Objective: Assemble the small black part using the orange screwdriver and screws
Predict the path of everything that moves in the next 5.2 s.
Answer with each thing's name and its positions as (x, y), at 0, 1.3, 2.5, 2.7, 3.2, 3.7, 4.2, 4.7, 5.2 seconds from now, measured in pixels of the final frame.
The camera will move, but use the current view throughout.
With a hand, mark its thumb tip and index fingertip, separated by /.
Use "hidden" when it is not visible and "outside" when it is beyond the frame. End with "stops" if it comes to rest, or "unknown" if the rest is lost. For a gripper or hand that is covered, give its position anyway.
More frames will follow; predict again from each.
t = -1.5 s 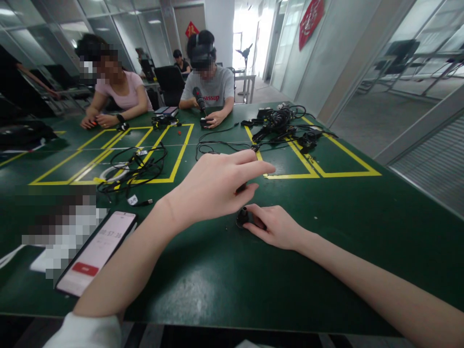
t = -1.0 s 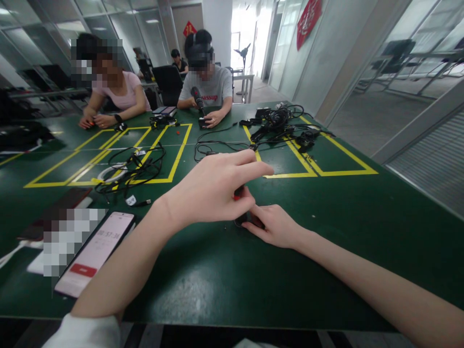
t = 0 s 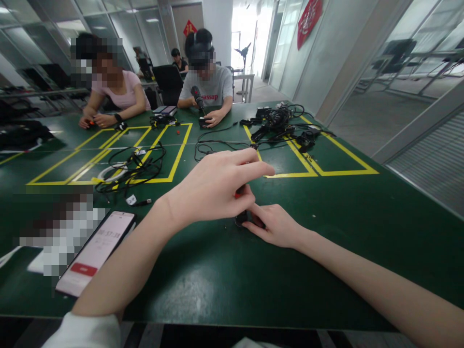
left hand: (245, 184)/(269, 178) (247, 183)/(267, 178) (249, 187)/(270, 180) (249, 182)/(267, 178) (248, 187)/(268, 179) (249, 180)/(268, 175) (255, 183)/(271, 177) (247, 183)/(269, 179) (252, 179)/(268, 194)

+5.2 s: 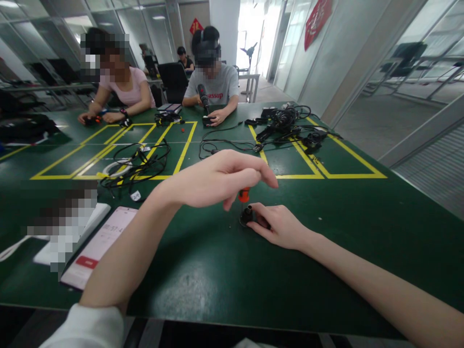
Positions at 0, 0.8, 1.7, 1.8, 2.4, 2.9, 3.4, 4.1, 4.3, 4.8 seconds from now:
orange and black screwdriver: (244, 194) (245, 185) (247, 175) (248, 174) (249, 181) (249, 181) (249, 184) (251, 190) stops
left hand: (262, 178)/(276, 194) (261, 177)/(237, 167) (258, 173)/(254, 170) (250, 178)/(262, 169) (269, 184)/(266, 175) (256, 175)/(281, 160) (256, 176)/(279, 169) (259, 180)/(279, 174) (260, 178)/(283, 169) (258, 180)/(285, 172)

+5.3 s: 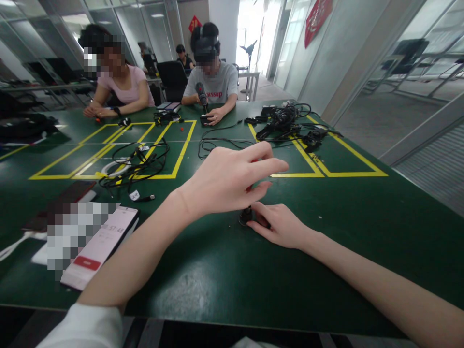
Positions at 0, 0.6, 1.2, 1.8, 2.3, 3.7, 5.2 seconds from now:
left hand: (260, 179)/(278, 172) (258, 176)/(282, 166) (258, 178)/(281, 172) (257, 176)/(284, 168) (259, 182)/(288, 169) (258, 180)/(283, 173) (255, 181)/(286, 176)

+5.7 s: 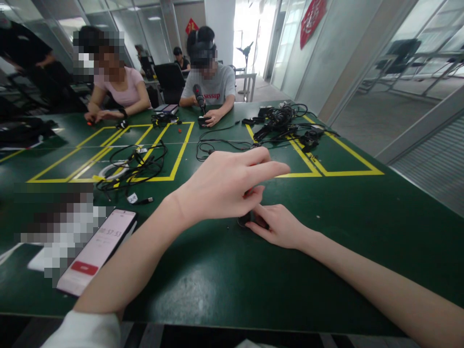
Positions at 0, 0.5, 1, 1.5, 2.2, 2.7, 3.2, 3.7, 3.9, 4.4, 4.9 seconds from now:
orange and black screwdriver: (248, 192) (247, 193) (248, 194) (248, 194) (234, 200) (236, 191) (239, 182) (244, 181) (241, 179) (243, 184) (245, 188)
left hand: (254, 183)/(281, 175) (252, 181)/(282, 175) (257, 185)/(275, 179) (247, 186)/(273, 189) (240, 195)/(268, 196) (264, 204)/(270, 207) (277, 166)/(251, 196) (252, 192)/(252, 187) (249, 197)/(248, 191) (252, 203)/(234, 201) (248, 210)/(237, 209)
right hand: (246, 222)/(247, 218) (246, 222)/(247, 218) (248, 222)/(248, 218) (249, 224)/(246, 219) (248, 227)/(244, 220) (247, 228)/(247, 227) (245, 226)/(240, 218) (245, 224)/(241, 219) (247, 223)/(239, 216) (235, 201)/(245, 200) (233, 202)/(243, 206)

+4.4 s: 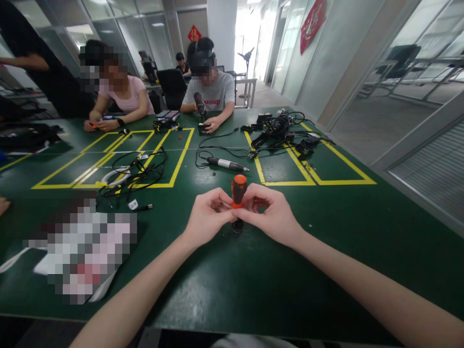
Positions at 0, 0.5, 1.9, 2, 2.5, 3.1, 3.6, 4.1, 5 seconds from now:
orange and black screwdriver: (239, 193) (241, 197) (260, 201) (257, 201) (260, 203) (260, 201) (258, 208) (264, 201) (260, 185)
left hand: (247, 213)/(230, 210) (244, 218)/(233, 217) (220, 234)/(230, 226) (220, 234)/(232, 224) (234, 237)/(234, 223) (235, 229)/(237, 221) (238, 230)/(234, 222) (238, 230)/(238, 221) (239, 230)/(239, 221)
right hand: (231, 211)/(241, 209) (229, 211)/(239, 215) (241, 214)/(244, 220) (241, 215)/(242, 220) (241, 216)/(243, 220) (240, 217)/(245, 222) (241, 220)/(243, 221) (241, 215)/(248, 219) (249, 212)/(246, 206)

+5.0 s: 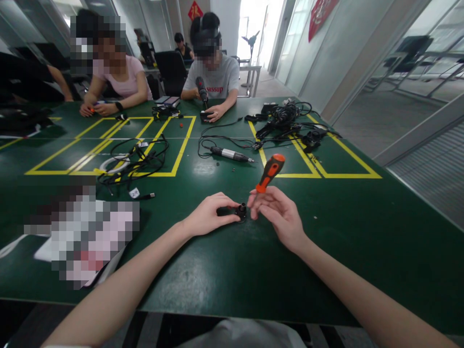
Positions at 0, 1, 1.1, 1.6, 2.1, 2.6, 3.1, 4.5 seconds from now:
orange and black screwdriver: (268, 175) (272, 193) (268, 186) (266, 188) (267, 189) (269, 192) (268, 191) (272, 190)
right hand: (257, 203)/(252, 196) (250, 206)/(252, 208) (251, 204)/(253, 210) (251, 205)/(251, 208) (250, 206)/(251, 209) (249, 207)/(253, 210) (250, 205)/(252, 208) (252, 204)/(253, 202)

